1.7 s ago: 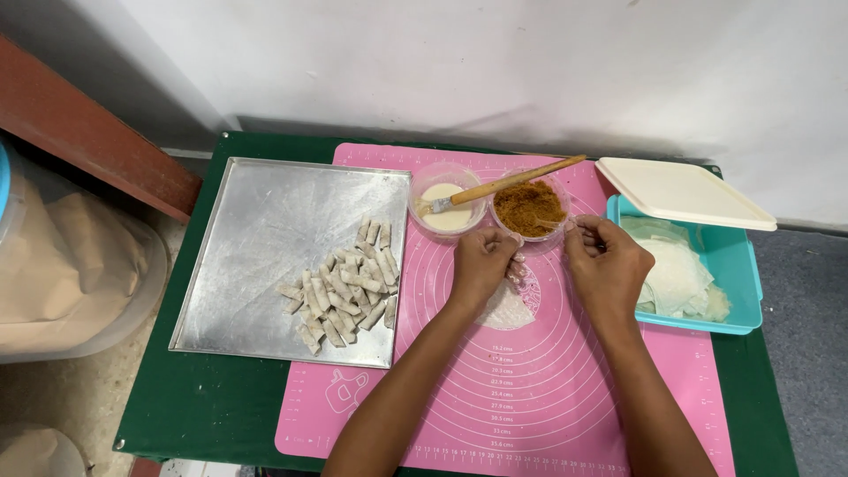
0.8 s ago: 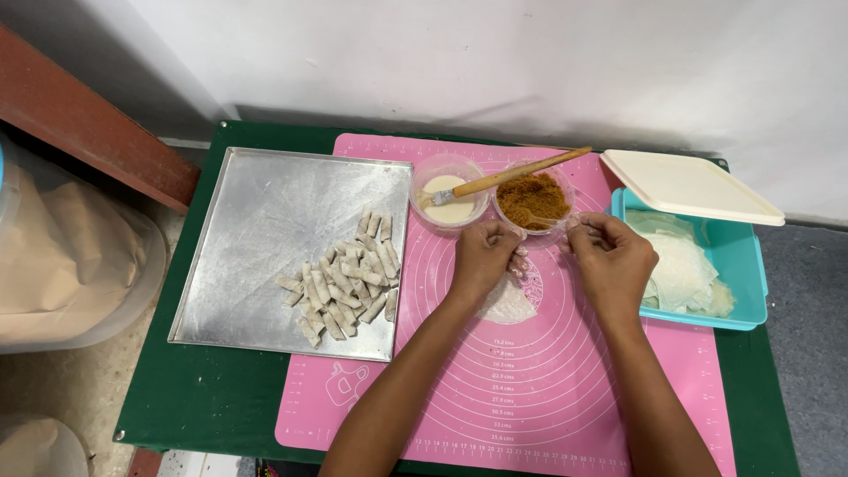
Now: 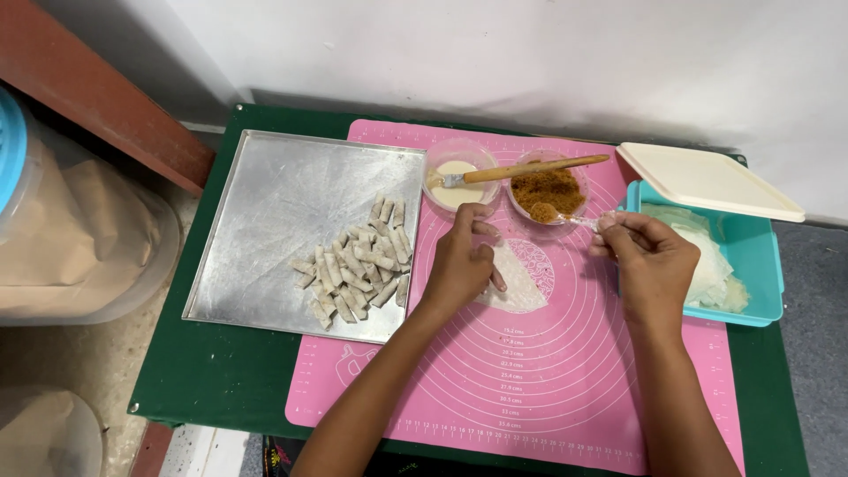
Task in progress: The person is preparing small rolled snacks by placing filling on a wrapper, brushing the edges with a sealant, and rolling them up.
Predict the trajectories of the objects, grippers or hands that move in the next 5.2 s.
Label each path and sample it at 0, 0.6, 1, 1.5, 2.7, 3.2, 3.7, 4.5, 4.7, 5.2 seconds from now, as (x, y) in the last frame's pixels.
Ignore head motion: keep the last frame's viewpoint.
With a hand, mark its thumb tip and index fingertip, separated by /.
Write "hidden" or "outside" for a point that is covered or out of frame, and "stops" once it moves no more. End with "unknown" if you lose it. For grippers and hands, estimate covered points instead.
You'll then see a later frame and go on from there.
small clear plastic spoon: (572, 219) (535, 281) (533, 283) (532, 283) (565, 259) (590, 212) (582, 207) hidden hidden hidden
wooden-handled pastry brush: (517, 170) (517, 170) (517, 170) (517, 170) (517, 170) (517, 170) (517, 170) (529, 180) (531, 193) (591, 208)
left hand: (482, 248)/(491, 219) (498, 296)/(494, 273) (503, 294)/(496, 277) (504, 293)/(497, 277) (493, 292)/(490, 282) (516, 256)/(519, 230) (528, 251)/(528, 213) (452, 220)/(451, 201) (460, 225)/(460, 205) (460, 223)/(454, 200)
right hand: (603, 225)/(605, 218) (564, 284)/(568, 276) (563, 286)/(571, 277) (562, 284)/(565, 283) (595, 275)/(601, 265) (622, 227)/(630, 216) (600, 198)/(612, 195) (561, 197)/(567, 186) (577, 201)/(576, 191) (650, 212)/(647, 205)

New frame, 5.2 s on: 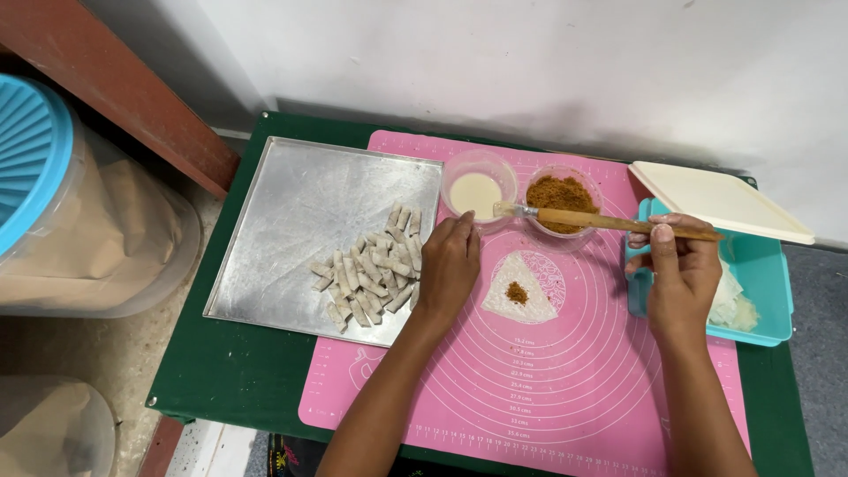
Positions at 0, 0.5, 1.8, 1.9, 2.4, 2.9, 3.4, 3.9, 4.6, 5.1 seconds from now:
wooden-handled pastry brush: (604, 221) (608, 222) (618, 271) (611, 270) (627, 270) (597, 199) (535, 180) stops
left hand: (476, 231)/(471, 209) (476, 228)/(469, 207) (500, 280)/(498, 267) (500, 280)/(498, 264) (499, 280)/(498, 266) (473, 240)/(468, 206) (470, 250)/(468, 219) (470, 246)/(475, 222) (492, 279)/(494, 277) (509, 305)/(507, 297)
right hand: (663, 226)/(660, 220) (666, 237)/(668, 229) (675, 281)/(674, 273) (662, 280)/(660, 272) (682, 275)/(681, 273) (663, 203)/(651, 202) (569, 172)/(570, 177) (538, 255)/(546, 248) (516, 309)/(520, 310) (536, 305)/(548, 309)

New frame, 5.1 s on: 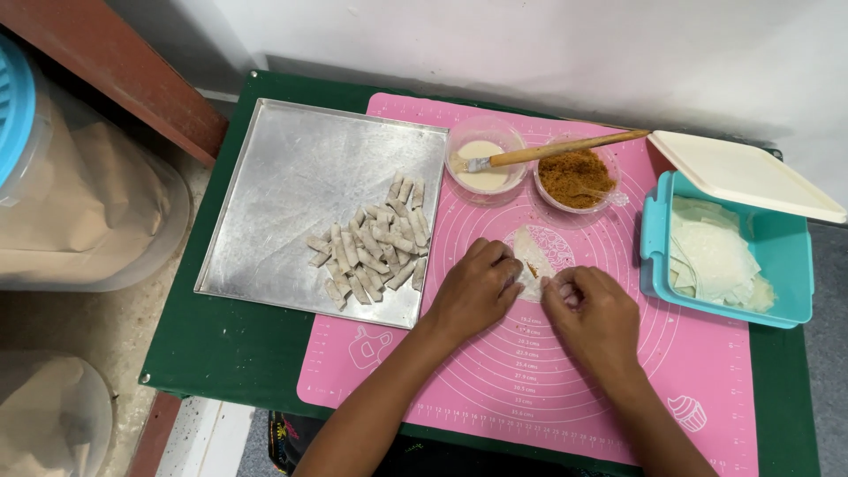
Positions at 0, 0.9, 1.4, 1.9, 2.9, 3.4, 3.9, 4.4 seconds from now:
left hand: (517, 284)/(515, 275) (517, 287)/(517, 274) (516, 294)/(516, 273) (516, 299)/(511, 291) (530, 305)/(517, 295) (523, 289)/(515, 290) (517, 284)/(507, 286) (521, 294)/(515, 289)
right hand: (545, 284)/(558, 289) (533, 287)/(541, 286) (532, 293)/(531, 292) (540, 282)/(538, 274) (547, 292)/(540, 280) (544, 303)/(540, 291) (539, 285)/(544, 285) (542, 286)/(549, 278)

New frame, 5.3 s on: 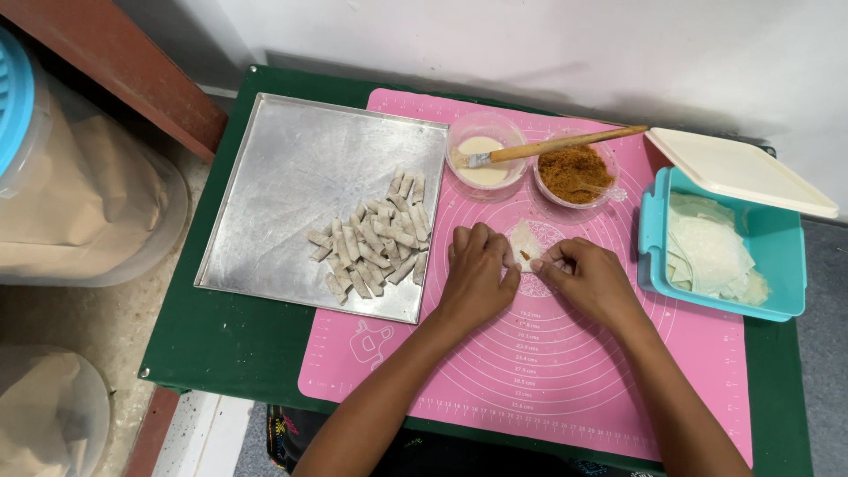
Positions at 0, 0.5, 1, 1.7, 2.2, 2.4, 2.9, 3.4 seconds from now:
left hand: (513, 271)/(505, 269) (514, 268)/(512, 268) (512, 261)/(505, 258) (519, 262)/(514, 253) (514, 260)/(507, 257) (516, 257)/(516, 255) (512, 248)/(512, 248) (514, 245)/(515, 245)
right hand: (539, 270)/(543, 270) (532, 272)/(539, 265) (539, 262)/(539, 258) (533, 261)/(535, 252) (534, 260)/(540, 255) (534, 257)/(538, 254) (528, 253)/(531, 247) (530, 246)/(528, 240)

